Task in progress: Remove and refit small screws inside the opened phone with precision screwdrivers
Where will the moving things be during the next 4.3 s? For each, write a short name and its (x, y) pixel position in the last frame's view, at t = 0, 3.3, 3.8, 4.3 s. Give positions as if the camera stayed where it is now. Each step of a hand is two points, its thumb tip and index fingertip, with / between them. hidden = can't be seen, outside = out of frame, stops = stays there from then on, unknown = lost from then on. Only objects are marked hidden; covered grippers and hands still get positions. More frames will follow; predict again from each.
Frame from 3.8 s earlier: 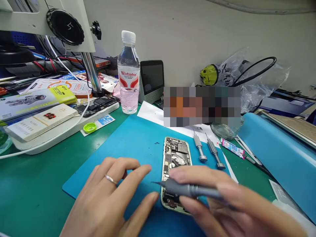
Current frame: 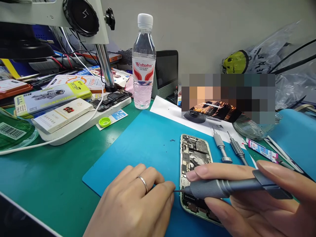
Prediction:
thick dark gray precision screwdriver: (231, 188) (222, 159) (237, 168) (234, 167)
right hand: (203, 193)/(259, 160) (210, 167)/(241, 134) (217, 175)/(263, 139) (218, 176)/(260, 141)

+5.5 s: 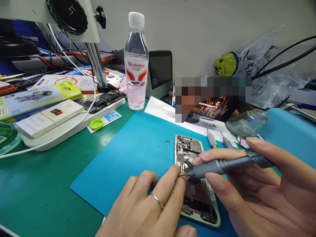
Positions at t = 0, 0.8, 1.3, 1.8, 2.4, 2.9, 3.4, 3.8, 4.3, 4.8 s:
right hand: (207, 169)/(239, 140) (207, 169)/(239, 135) (210, 175)/(245, 146) (212, 170)/(248, 134) (210, 173)/(246, 137) (206, 174)/(240, 138) (204, 175)/(235, 138) (206, 175)/(237, 138) (203, 174)/(233, 138) (202, 175)/(233, 139)

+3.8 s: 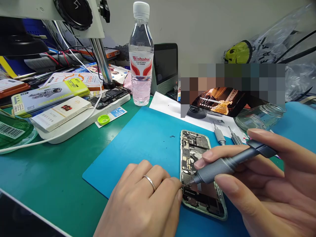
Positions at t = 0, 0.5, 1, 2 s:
thick dark gray precision screwdriver: (230, 163) (230, 163) (230, 163) (222, 157)
left hand: (171, 182)/(180, 188) (171, 183)/(180, 188) (171, 182)/(180, 184) (200, 217)/(194, 176)
right hand: (214, 169)/(250, 131) (211, 169)/(246, 131) (210, 169)/(246, 132) (209, 164)/(236, 132)

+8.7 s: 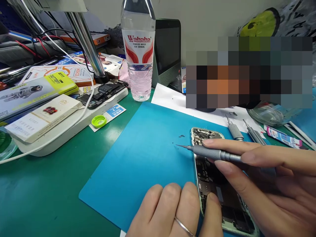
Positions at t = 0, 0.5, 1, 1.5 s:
slim silver precision screwdriver: (222, 155) (219, 153) (267, 156) (312, 178)
right hand: (216, 159)/(234, 160) (212, 160)/(226, 155) (245, 162)/(294, 141) unknown

